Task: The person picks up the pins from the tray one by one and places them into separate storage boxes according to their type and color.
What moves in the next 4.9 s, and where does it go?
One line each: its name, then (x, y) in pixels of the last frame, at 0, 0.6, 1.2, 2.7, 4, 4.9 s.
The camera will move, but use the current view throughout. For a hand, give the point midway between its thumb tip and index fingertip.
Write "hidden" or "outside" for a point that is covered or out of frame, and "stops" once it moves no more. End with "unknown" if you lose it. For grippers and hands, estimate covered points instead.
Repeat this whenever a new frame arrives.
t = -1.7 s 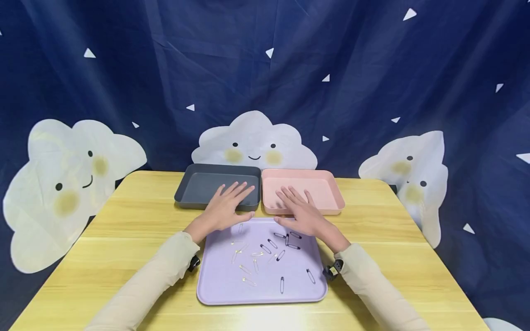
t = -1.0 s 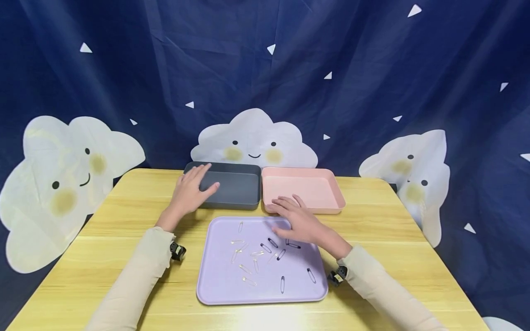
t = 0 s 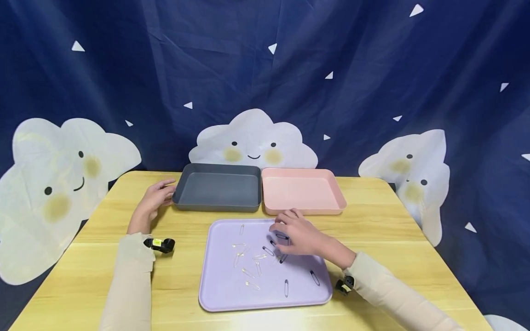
black safety pin: (274, 246) (274, 246) (274, 246) (273, 248) (271, 231) (253, 182)
right hand: (271, 240) (275, 248) (278, 248) (277, 251) (274, 233) (257, 185)

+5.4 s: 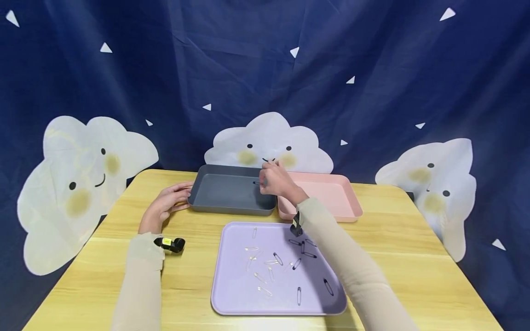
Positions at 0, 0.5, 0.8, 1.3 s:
black safety pin: (258, 183) (254, 189) (253, 191) (253, 195)

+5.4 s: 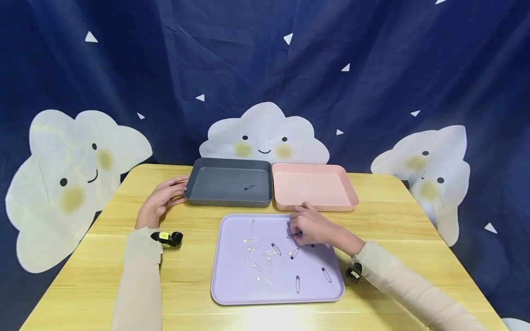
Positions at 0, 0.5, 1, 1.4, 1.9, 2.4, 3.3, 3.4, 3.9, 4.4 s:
black safety pin: (293, 234) (289, 235) (289, 231) (286, 219) (276, 194) (266, 180) (253, 174) (250, 175) (241, 184) (239, 188)
right hand: (296, 239) (292, 238) (290, 233) (286, 221) (276, 196) (266, 179) (251, 175) (248, 177) (241, 183) (238, 186)

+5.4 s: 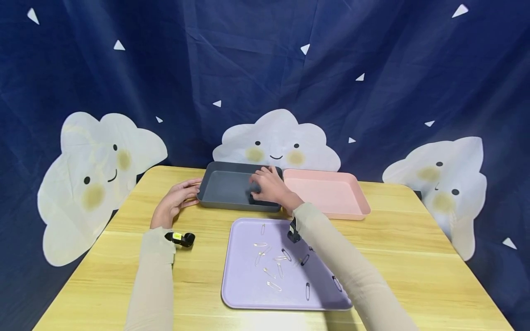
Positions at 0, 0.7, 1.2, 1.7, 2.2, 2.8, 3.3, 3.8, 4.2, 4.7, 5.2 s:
black safety pin: (287, 255) (287, 255) (287, 255) (287, 255) (287, 255) (287, 253) (287, 250) (287, 248) (288, 248) (288, 249) (287, 240)
right hand: (249, 189) (265, 201) (276, 225) (285, 249) (287, 258) (287, 255) (287, 253) (287, 252) (287, 250) (288, 250) (288, 242)

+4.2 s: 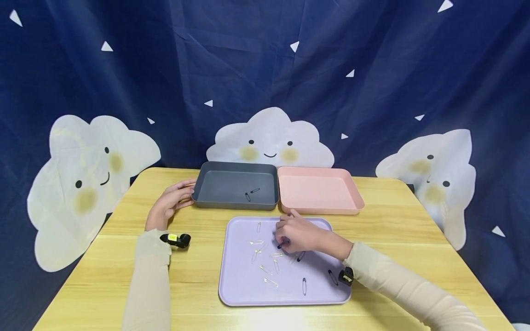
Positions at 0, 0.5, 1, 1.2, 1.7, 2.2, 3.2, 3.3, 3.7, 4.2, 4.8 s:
black safety pin: (283, 246) (283, 246) (282, 238) (281, 225) (275, 192) (266, 176) (254, 176) (254, 177) (255, 179) (255, 184) (257, 185)
right hand: (283, 247) (283, 247) (283, 240) (282, 227) (276, 195) (266, 176) (253, 178) (253, 179) (253, 180) (256, 179) (263, 174)

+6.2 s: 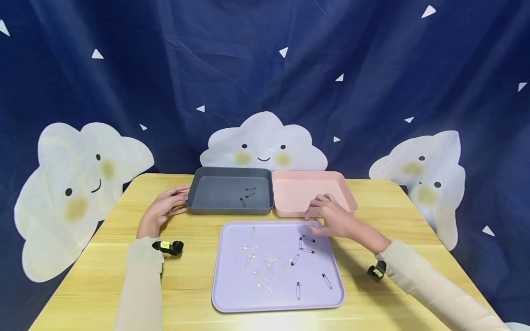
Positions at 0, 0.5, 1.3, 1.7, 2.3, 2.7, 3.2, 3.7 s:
right hand: (307, 226) (307, 240) (312, 244) stops

